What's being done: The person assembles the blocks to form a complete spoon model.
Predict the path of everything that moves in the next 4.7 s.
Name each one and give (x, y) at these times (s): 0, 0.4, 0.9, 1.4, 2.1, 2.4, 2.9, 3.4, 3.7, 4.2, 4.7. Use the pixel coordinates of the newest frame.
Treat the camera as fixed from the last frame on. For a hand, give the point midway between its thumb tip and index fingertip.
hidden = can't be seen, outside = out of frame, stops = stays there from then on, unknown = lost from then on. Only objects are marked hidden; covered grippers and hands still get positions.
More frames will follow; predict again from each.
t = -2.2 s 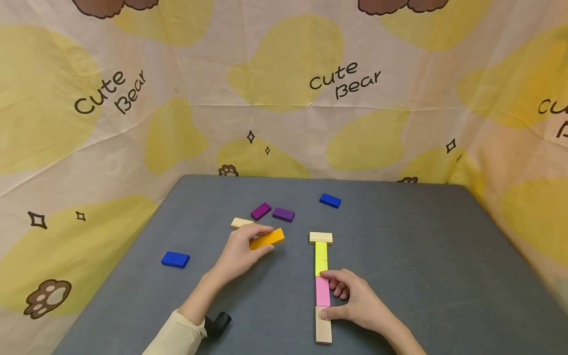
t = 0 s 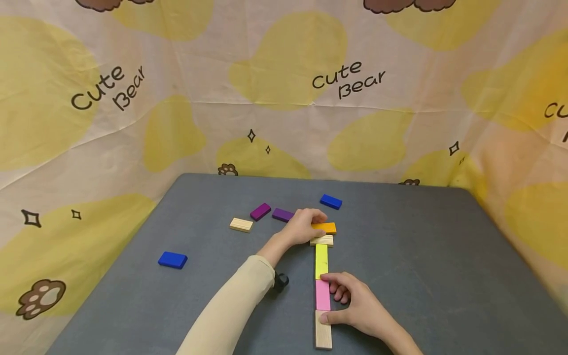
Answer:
left hand: (322, 226) (315, 225) (312, 226) (312, 226) (311, 225) (309, 225) (299, 224) (275, 226) (235, 227) (163, 246) (163, 255)

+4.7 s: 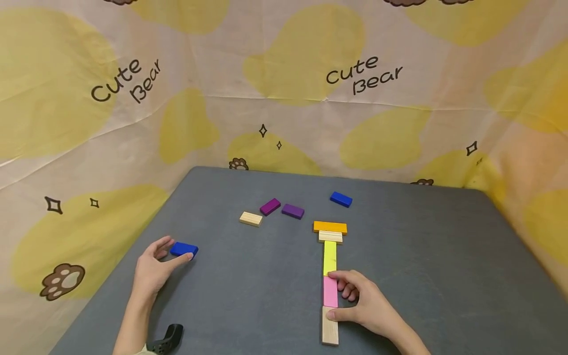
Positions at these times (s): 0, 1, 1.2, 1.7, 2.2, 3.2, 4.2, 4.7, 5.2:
blue block: (184, 249) (184, 249) (185, 248) (222, 228) (296, 207) (343, 211) (343, 214) (348, 215) (348, 216)
left hand: (175, 245) (176, 249) (176, 248) (215, 227) (292, 209) (339, 209) stops

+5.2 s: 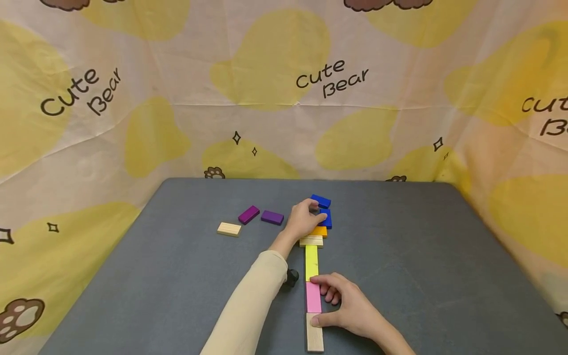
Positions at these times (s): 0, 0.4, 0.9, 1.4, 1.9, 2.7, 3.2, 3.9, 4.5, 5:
blue block: (321, 200) (321, 200) (321, 200) (321, 200) (322, 200) (321, 201) (321, 202) (318, 201) (300, 196) (288, 209)
left hand: (317, 209) (306, 208) (309, 199) (314, 197) (312, 197) (308, 196) (311, 198) (309, 201) (290, 196) (278, 206)

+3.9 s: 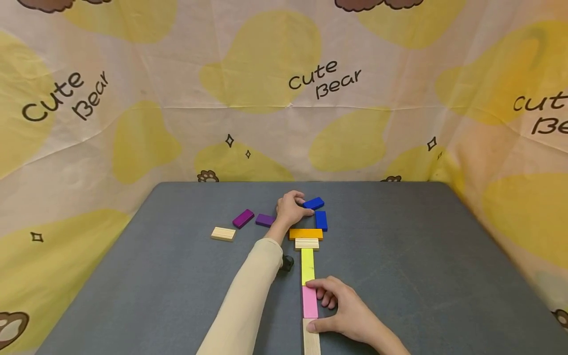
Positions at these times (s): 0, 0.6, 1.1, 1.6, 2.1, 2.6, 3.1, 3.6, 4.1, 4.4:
blue block: (313, 203) (294, 199) (282, 212) (286, 215) (285, 214) (286, 214) (284, 210) (288, 219) stops
left hand: (304, 203) (284, 199) (273, 209) (275, 209) (280, 208) (281, 208) (279, 206) (285, 216) unknown

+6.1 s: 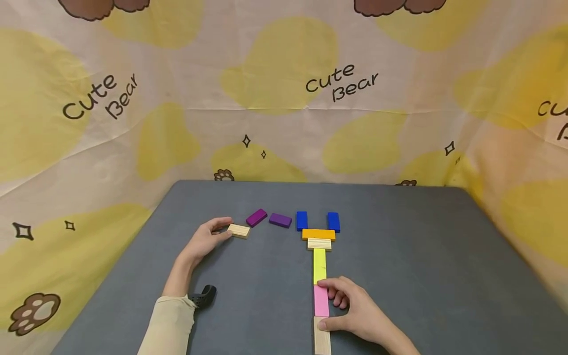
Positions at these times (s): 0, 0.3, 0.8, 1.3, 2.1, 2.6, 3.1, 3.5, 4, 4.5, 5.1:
small natural wood block: (239, 231) (238, 230) (238, 233) (238, 233) (239, 232) (237, 228) (232, 221) (235, 219) (249, 217) (290, 215) (313, 220)
left hand: (226, 227) (227, 228) (228, 233) (229, 235) (230, 234) (228, 230) (222, 224) (225, 222) (239, 221) (280, 217) (305, 218)

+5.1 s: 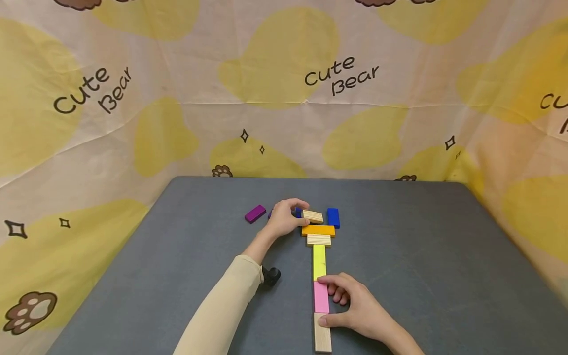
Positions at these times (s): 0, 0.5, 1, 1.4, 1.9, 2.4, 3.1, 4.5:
left hand: (304, 214) (307, 212) (308, 211) (307, 212) (306, 214) (307, 216) (304, 212) (245, 214)

